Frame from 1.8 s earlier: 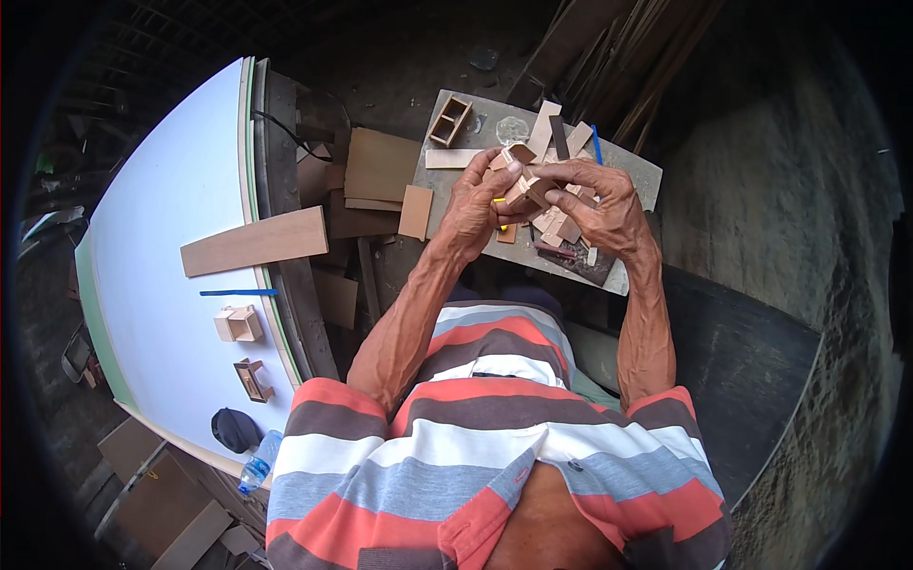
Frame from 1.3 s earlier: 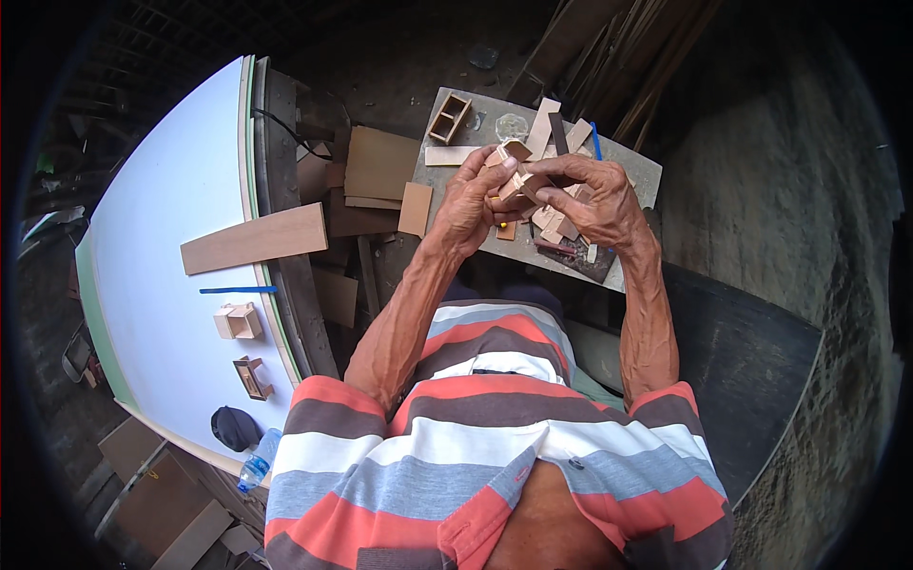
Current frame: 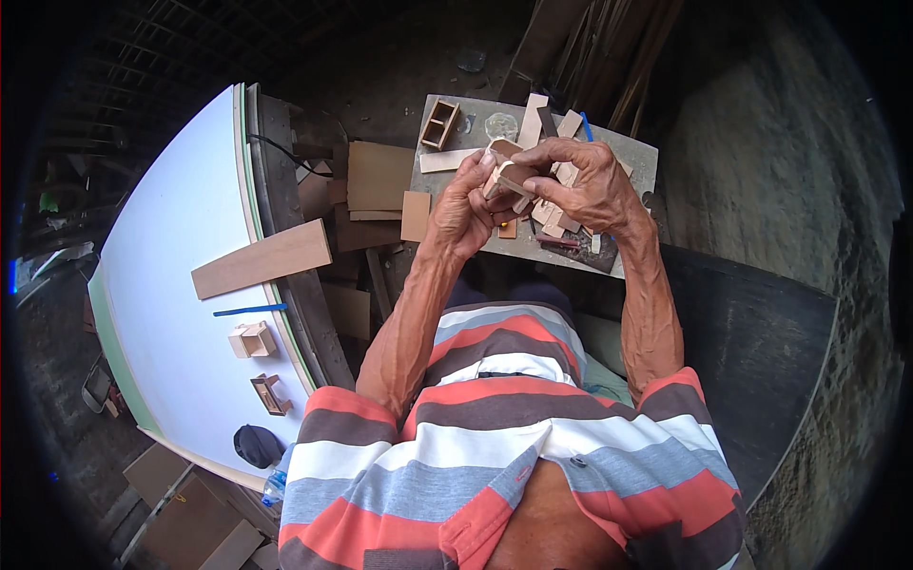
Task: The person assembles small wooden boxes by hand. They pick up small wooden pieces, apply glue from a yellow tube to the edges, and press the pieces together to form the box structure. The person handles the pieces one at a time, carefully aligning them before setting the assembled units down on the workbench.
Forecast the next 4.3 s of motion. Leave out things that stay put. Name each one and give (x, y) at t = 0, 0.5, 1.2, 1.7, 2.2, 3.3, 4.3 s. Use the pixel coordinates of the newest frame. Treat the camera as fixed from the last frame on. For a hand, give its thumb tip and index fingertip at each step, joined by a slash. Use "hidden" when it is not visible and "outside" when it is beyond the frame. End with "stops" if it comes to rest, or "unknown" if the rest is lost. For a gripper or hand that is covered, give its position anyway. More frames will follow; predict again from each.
partly assembled wooden box: (506, 171) (508, 168) (508, 173) (507, 171) (506, 172) (511, 152) (498, 142)
left hand: (483, 159)/(499, 147) (482, 158)/(498, 142) (486, 161)/(503, 149) (485, 160)/(501, 146) (489, 157)/(501, 147) (472, 146)/(495, 134) (458, 149)/(484, 130)
right hand: (534, 185)/(519, 163) (539, 180)/(522, 147) (525, 187)/(516, 170) (526, 188)/(516, 173) (527, 187)/(519, 174) (564, 163)/(568, 121) (557, 173)/(560, 145)

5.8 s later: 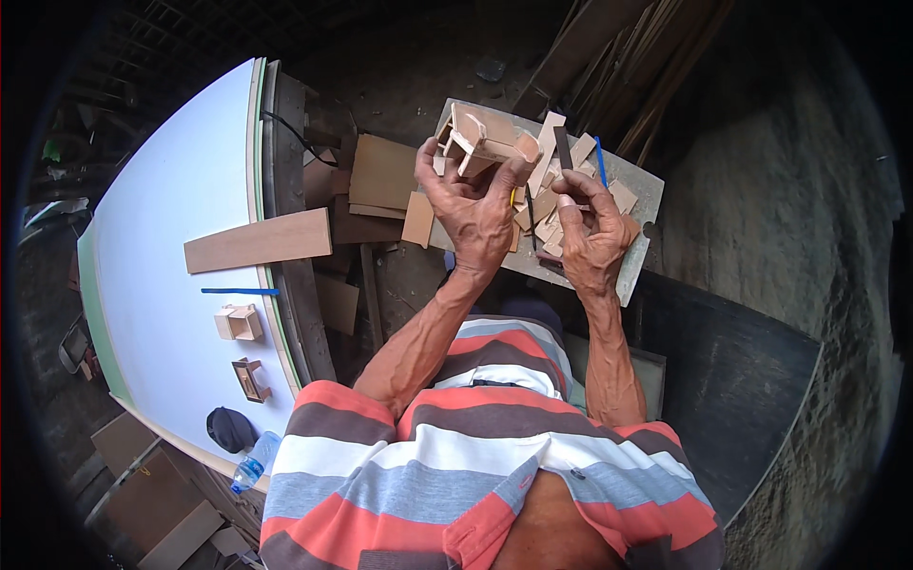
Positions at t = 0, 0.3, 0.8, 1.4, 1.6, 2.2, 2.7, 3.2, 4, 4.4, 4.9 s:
partly assembled wooden box: (485, 141) (481, 147) (482, 151) (496, 153) (503, 153) (500, 152) (501, 153) (508, 152) (540, 203) (509, 206) (474, 208)
left hand: (518, 163)/(442, 138) (521, 177)/(430, 142) (518, 183)/(427, 147) (528, 190)/(432, 146) (539, 194)/(434, 145) (533, 192)/(435, 143) (534, 191)/(438, 141) (536, 192)/(448, 135) (518, 211)/(524, 163) (489, 206)/(496, 181) (454, 208)/(461, 197)
right hand: (568, 201)/(566, 176) (551, 198)/(552, 173) (535, 180)/(538, 168) (544, 184)/(537, 177) (551, 188)/(540, 175) (547, 189)/(539, 173) (546, 188)/(539, 176) (556, 185)/(546, 175) (556, 166)/(551, 162) (534, 186)/(528, 177) (569, 202)/(574, 208)

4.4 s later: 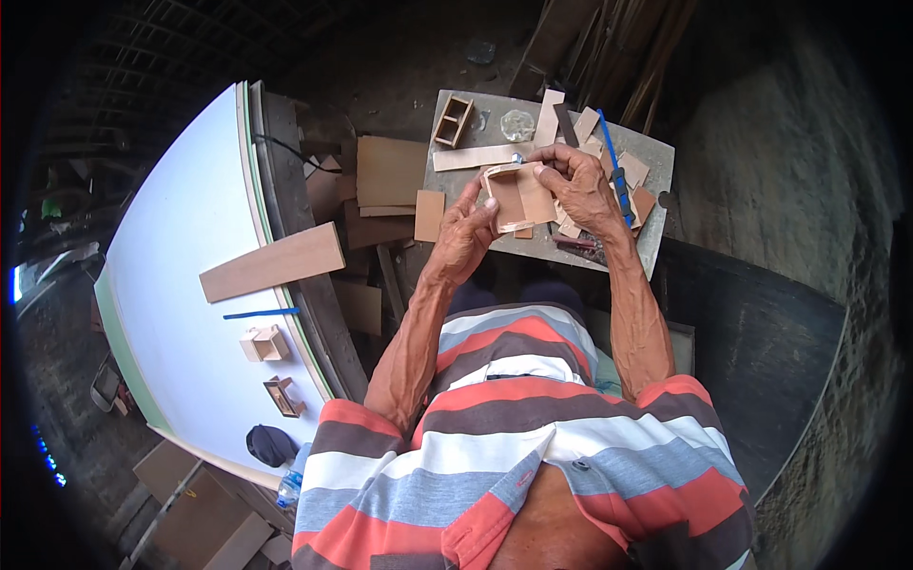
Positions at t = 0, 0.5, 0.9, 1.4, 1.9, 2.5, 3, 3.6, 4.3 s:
partly assembled wooden box: (518, 197) (483, 200) (481, 208) (485, 208) (501, 203) (506, 207) (509, 207) stops
small thin wooden piece: hidden hidden hidden (566, 157) (516, 178) (515, 183) (517, 186) (519, 189) (521, 193)
left hand: (497, 200)/(501, 172) (462, 204)/(468, 190) (464, 209)/(461, 193) (470, 209)/(466, 193) (483, 203)/(486, 196) (488, 205)/(493, 201) (489, 209)/(494, 215) (493, 208)/(497, 211) (497, 209)/(499, 217)
right hand: (540, 173)/(533, 164) (579, 181)/(585, 187) (586, 193)/(588, 200) (563, 164)/(562, 152) (528, 179)/(527, 171) (527, 184)/(525, 177) (531, 186)/(526, 178) (533, 187)/(529, 179) (533, 193)/(529, 186)

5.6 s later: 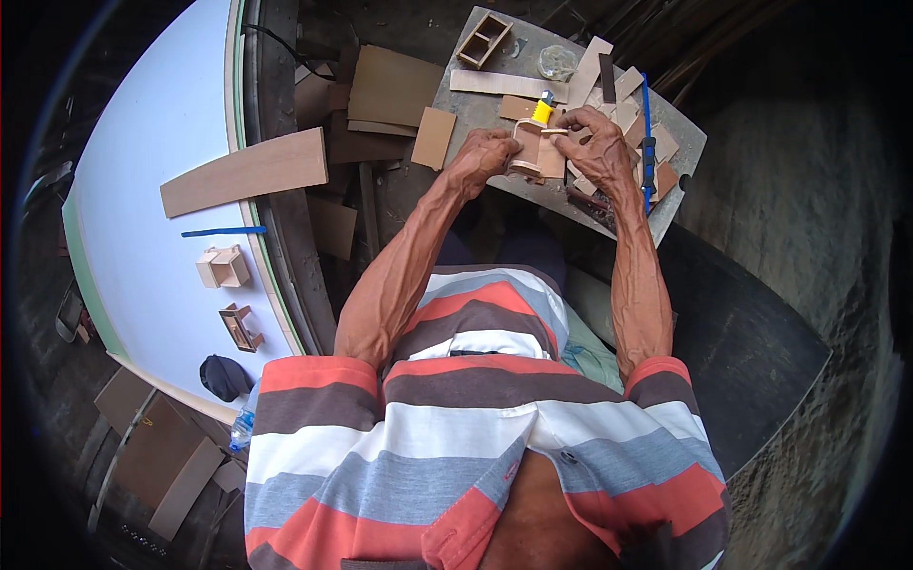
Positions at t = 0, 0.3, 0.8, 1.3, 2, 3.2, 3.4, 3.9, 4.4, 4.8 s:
partly assembled wooden box: (536, 150) (537, 151) (536, 154) (516, 151) (499, 144) (503, 129) (505, 128) (488, 124) (490, 119) (487, 138)
small thin wooden piece: (555, 131) (556, 132) (553, 135) (529, 132) (512, 130) hidden hidden (481, 57) (438, 97) (450, 119)
rounded wooden side panel: hidden hidden hidden hidden hidden hidden hidden (466, 70) (422, 109) (435, 123)
left hand: (520, 145)/(523, 149) (520, 145)/(524, 145) (517, 147)/(522, 150) (495, 147)/(497, 140) (482, 139)/(469, 110) (487, 132)/(495, 116) (491, 122)/(497, 106) (482, 72)/(475, 67) (435, 108)/(431, 106) (442, 129)/(435, 119)
right hand: (561, 140)/(562, 125) (561, 140)/(564, 132) (561, 140)/(562, 123) (543, 149)/(552, 119) (518, 151)/(531, 121) (520, 154)/(533, 125) (516, 149)/(532, 124) (488, 142)/(495, 137) (499, 137)/(502, 144) (498, 149)/(504, 154)

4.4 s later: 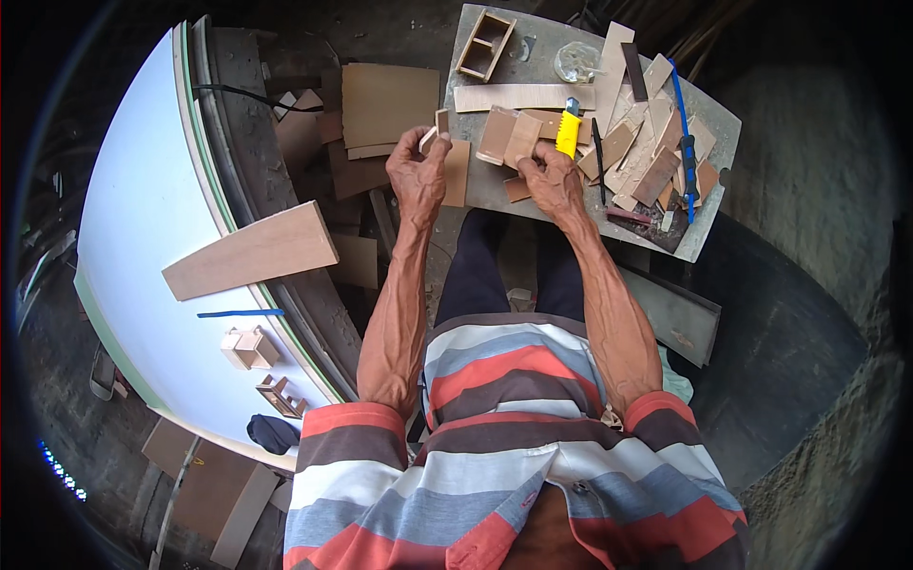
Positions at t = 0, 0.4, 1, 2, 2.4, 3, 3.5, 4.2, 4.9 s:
partly assembled wooden box: (508, 138) (507, 159) (494, 166) (507, 160) (507, 160) (503, 159) (527, 167) (621, 195) (617, 205)
small thin wooden piece: (442, 123) (461, 143) (485, 150) (546, 180) (537, 182) hidden hidden (624, 137) (619, 147)
rounded wooden side panel: (427, 140) (444, 151) (463, 155) (494, 136) (494, 135) (493, 135) (515, 137) hidden hidden
left hand: (443, 137)/(437, 133) (455, 157)/(443, 146) (473, 164)/(464, 150) (491, 142)/(495, 131) (487, 146)/(497, 118) (477, 155)/(464, 134) (507, 165)/(498, 137) (601, 158)/(612, 109) (606, 149)/(611, 130)
right hand: (523, 160)/(525, 164) (523, 172)/(528, 174) (506, 161)/(503, 142) (557, 191)/(561, 184) (547, 191)/(550, 187) (529, 162)/(533, 167) (553, 169)/(557, 169) (638, 169)/(648, 139) (640, 165)/(643, 151)

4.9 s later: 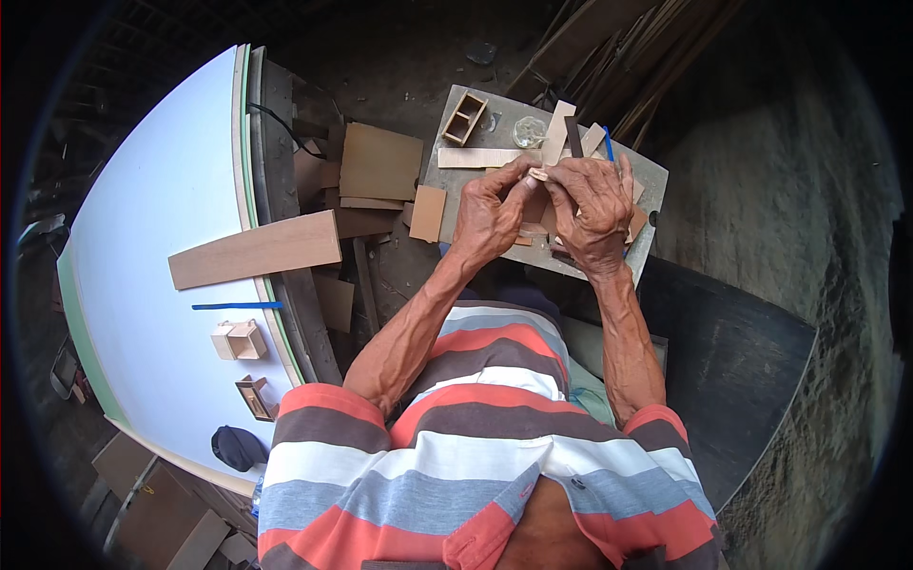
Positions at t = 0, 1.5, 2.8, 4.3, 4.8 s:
partly assembled wooden box: (538, 208) (550, 212) (550, 208) (486, 224) (499, 225)
small thin wooden piece: (539, 174) (571, 182) (564, 186) (507, 190) (513, 195)
rounded wooden side panel: hidden (544, 182) (538, 184) (474, 198) (489, 199)
left hand: (534, 180)/(539, 169) (532, 188)/(530, 176) (534, 214)/(526, 183) (463, 218)/(469, 205) (476, 220)/(477, 199)
right hand: (554, 185)/(553, 174) (565, 192)/(568, 171) (563, 191)/(559, 180) (516, 195)/(516, 188) (524, 197)/(524, 189)

